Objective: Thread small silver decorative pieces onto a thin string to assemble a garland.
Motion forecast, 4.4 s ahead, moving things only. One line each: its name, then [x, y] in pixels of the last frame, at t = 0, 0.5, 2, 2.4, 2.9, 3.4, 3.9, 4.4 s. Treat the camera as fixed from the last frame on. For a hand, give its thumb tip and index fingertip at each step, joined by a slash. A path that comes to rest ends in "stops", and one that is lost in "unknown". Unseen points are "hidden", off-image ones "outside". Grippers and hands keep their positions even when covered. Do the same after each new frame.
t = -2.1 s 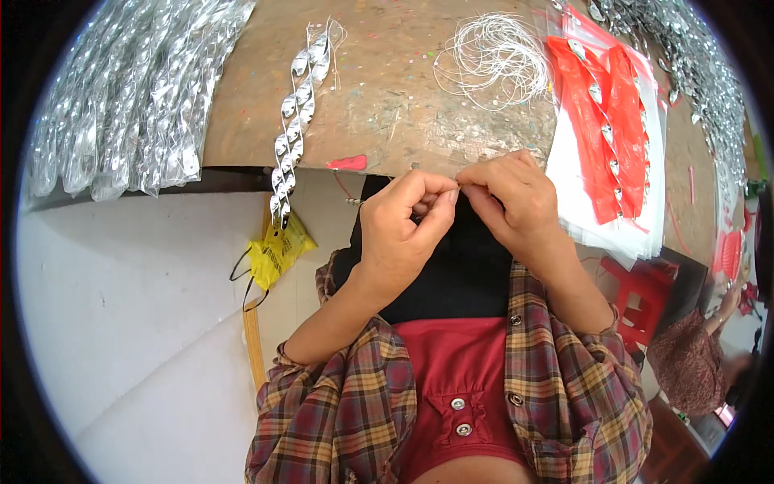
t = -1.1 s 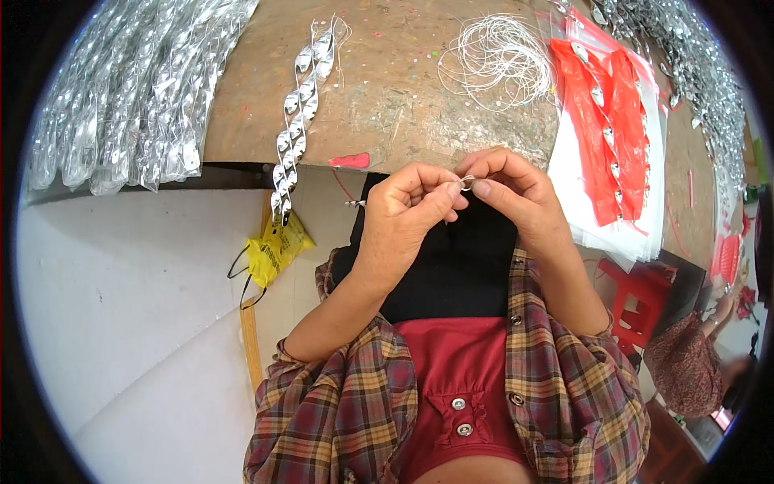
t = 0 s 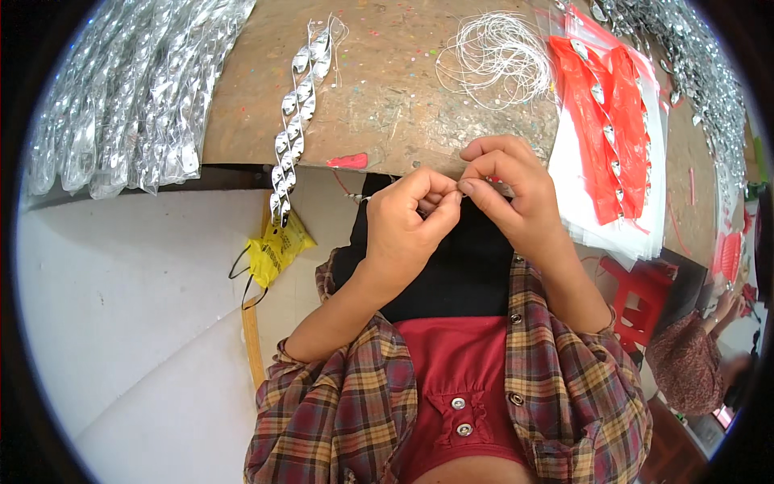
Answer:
twisted silver strip: [358, 197] [356, 201] [355, 194] [355, 197] [365, 229] [508, 191] [382, 94] [300, 101]
thin white string: [460, 189] [460, 186] [471, 178] [462, 185] [512, 173] [583, 133] hidden hidden
left hand: [454, 195]/[452, 191] [450, 186]/[455, 186] [450, 190]/[451, 184] [454, 193]/[455, 185] [466, 239]/[484, 209] [452, 226]/[455, 205] [353, 186]/[344, 159] [294, 181]/[283, 157]
right hand: [472, 187]/[476, 179] [476, 187]/[476, 180] [489, 180]/[486, 167] [471, 189]/[466, 173] [551, 126]/[547, 123] [612, 124]/[604, 116] [624, 137]/[621, 112] [591, 131]/[588, 111]

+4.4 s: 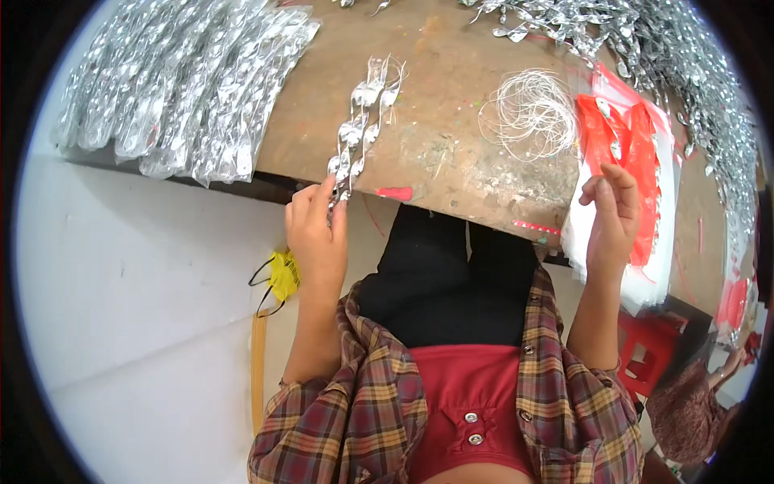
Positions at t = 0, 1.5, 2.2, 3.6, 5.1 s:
twisted silver strip: hidden [642, 1] [474, 204] [469, 225] [337, 224]
left hand: [338, 204]/[332, 181] [425, 191]/[424, 162] [460, 236]/[469, 196] [471, 237]/[466, 240] [340, 233]/[341, 216]
right hand: [601, 183]/[600, 165] [647, 9]/[645, 1] [518, 196]/[519, 182] [487, 241]/[485, 226] [446, 63]/[450, 62]

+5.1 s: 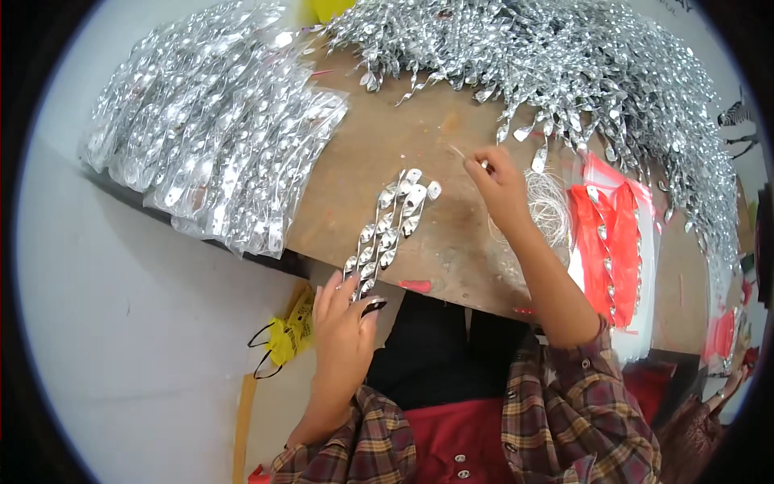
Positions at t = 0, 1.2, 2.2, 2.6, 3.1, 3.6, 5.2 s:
twisted silver strip: [370, 306] [493, 299] [498, 316] [498, 316] [502, 321] [466, 320] hidden
thin white string: [462, 155] [511, 299] [506, 309] [505, 306] [514, 306] [507, 310] [505, 333]
left hand: [373, 314]/[374, 299] [491, 316]/[497, 291] [496, 311]/[500, 307] [492, 308]/[499, 305] [499, 323]/[505, 309] [466, 324]/[469, 310] [490, 344]/[492, 340]
right hand: [472, 167]/[474, 165] [523, 313]/[523, 314] [516, 312]/[515, 309] [521, 310]/[515, 304] [521, 301]/[517, 301] [532, 294]/[525, 297] [524, 327]/[521, 323]

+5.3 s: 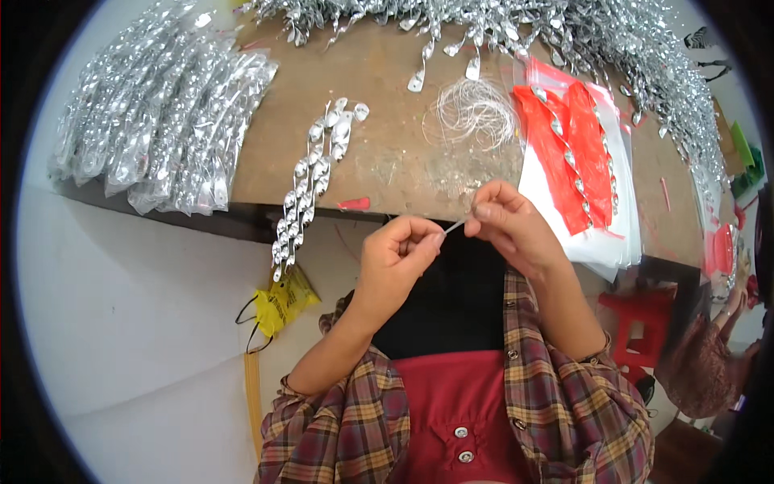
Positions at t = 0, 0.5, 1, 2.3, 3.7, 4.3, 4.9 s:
twisted silver strip: hidden [371, 247] [358, 235] [362, 230] hidden [369, 234] [313, 154]
thin white string: [455, 226] [455, 213] [441, 200] [444, 210] [445, 210] [466, 212] [398, 141]
left hand: [439, 240]/[441, 235] [447, 225]/[447, 221] [438, 213]/[441, 207] [439, 219]/[444, 216] [429, 216]/[431, 213] [446, 261]/[464, 240] [313, 167]/[308, 152]
right hand: [484, 207]/[479, 202] [467, 219]/[462, 207] [454, 204]/[453, 201] [456, 218]/[457, 208] [448, 221]/[440, 198] [479, 172]/[477, 172] [495, 163]/[490, 155]

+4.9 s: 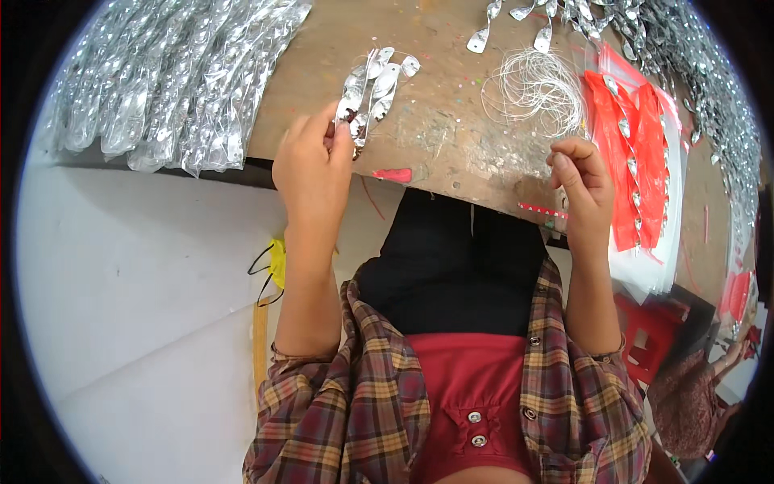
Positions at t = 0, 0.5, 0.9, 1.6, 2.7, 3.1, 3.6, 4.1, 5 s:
twisted silver strip: [352, 119] [395, 115] [390, 122] stops
twisted silver strip: [492, 11] [492, 11] [488, 12] [495, 165] [310, 128] [308, 113] [456, 160] [485, 171] [489, 194]
thin white string: [457, 111] [406, 56] hidden hidden hidden hidden hidden hidden hidden
thin white string: hidden hidden hidden hidden hidden hidden [536, 121] [550, 168] [527, 176]
left hand: [348, 127]/[343, 109] [358, 140]/[349, 110] [373, 179]/[355, 172] [398, 158]/[383, 130] [310, 145]/[308, 134] [304, 133]/[309, 122] [448, 186]/[451, 180] [462, 212]/[467, 188] [472, 223]/[477, 186]
right hand: [564, 158]/[559, 147] [495, 59]/[492, 45] [483, 30]/[480, 32] [575, 227]/[564, 229] [545, 194]/[540, 189] [556, 138]/[557, 136] [541, 146]/[538, 141] [539, 190]/[539, 180] [542, 182]/[541, 158]

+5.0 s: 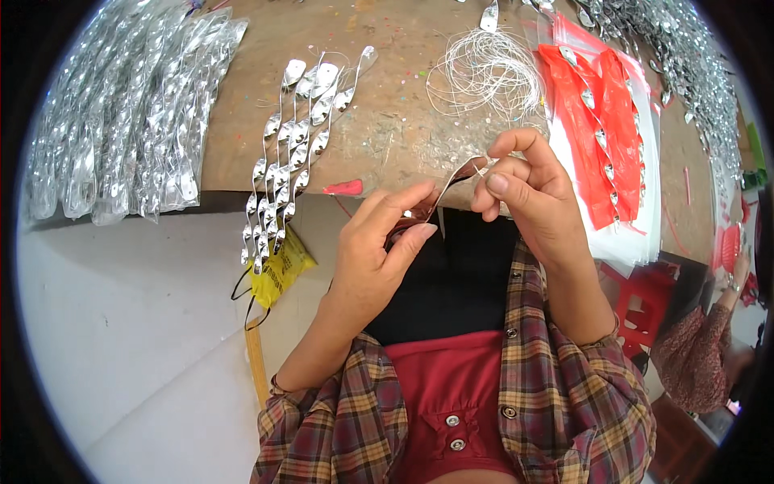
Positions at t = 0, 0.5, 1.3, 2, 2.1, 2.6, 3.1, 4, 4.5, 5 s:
twisted silver strip: [433, 202] [445, 216] [457, 216] [396, 225] [401, 229] hidden hidden [344, 240] stops
thin white string: [479, 171] [464, 198] [467, 195] [445, 200] [447, 203] [449, 209] [450, 212] [454, 204] [452, 209] [453, 212]
left hand: [428, 229]/[427, 189] [442, 205]/[452, 190] [458, 210]/[466, 196] [397, 228]/[398, 221] [399, 233]/[399, 226] [434, 220]/[440, 216] [435, 224]/[436, 219] [439, 213]/[444, 208] [440, 218]/[444, 216] [435, 215]/[442, 213]
right hand: [495, 175]/[493, 148] [482, 204]/[475, 190] [479, 187]/[472, 189] [498, 157]/[489, 163] [495, 160]/[485, 166] [467, 184]/[462, 189] [470, 218]/[467, 201] [464, 211]/[462, 206] [462, 217]/[461, 210] [467, 213]/[466, 209]

